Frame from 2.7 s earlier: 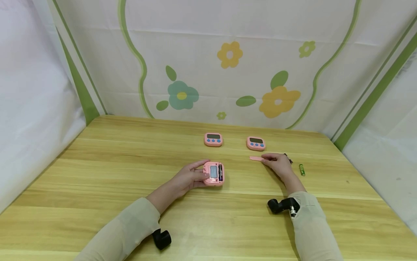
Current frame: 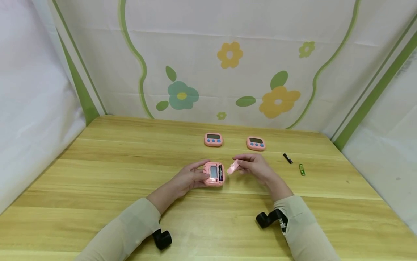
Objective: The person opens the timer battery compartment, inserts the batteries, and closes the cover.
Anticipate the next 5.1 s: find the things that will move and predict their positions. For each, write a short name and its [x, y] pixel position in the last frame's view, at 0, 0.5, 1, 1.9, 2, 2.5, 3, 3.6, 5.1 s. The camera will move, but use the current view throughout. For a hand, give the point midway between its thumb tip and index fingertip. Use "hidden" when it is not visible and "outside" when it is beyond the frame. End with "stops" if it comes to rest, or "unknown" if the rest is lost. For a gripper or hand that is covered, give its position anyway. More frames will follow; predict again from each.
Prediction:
pink battery cover: [233, 167] [226, 173] [223, 175] [222, 177] [222, 177] [222, 177] [222, 177] [223, 176] hidden
right hand: [236, 161] [226, 164] [223, 166] [220, 170] [220, 170] [218, 169] [218, 168] stops

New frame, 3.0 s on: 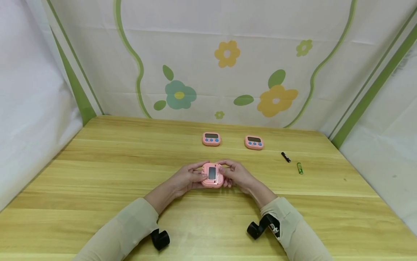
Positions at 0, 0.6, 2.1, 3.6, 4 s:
pink digital timer: [212, 175] [213, 173] [213, 168] [212, 166] [212, 165]
left hand: [208, 170] [208, 169] [205, 162] [205, 165] [207, 165]

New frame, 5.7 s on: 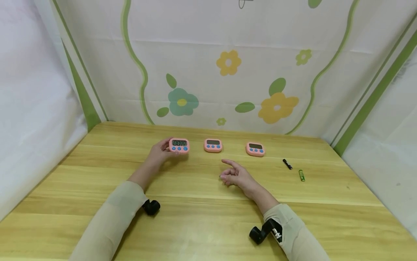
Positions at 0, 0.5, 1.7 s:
pink digital timer: [179, 146] [170, 141] [165, 142]
left hand: [174, 146] [165, 141] [158, 141]

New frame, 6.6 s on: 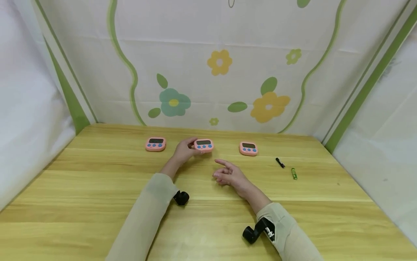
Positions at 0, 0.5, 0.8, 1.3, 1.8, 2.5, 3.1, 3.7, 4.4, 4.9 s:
pink digital timer: [204, 145] [205, 151] [207, 161] [206, 167] [207, 170] [208, 169] [208, 169] [208, 167] [207, 171] [209, 176]
left hand: [200, 145] [201, 150] [203, 160] [202, 168] [203, 170] [203, 169] [204, 168] [201, 167] [201, 166] [204, 169]

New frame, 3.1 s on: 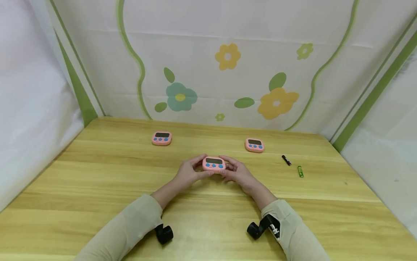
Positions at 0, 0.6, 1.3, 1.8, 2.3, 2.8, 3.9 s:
pink digital timer: [214, 165] [213, 163] [213, 167] [214, 172] stops

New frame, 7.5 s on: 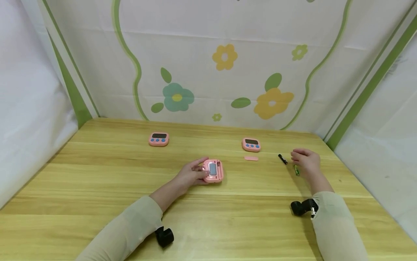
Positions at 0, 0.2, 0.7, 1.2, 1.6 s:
right hand: [295, 152] [299, 155] [302, 165] [298, 166] [298, 168]

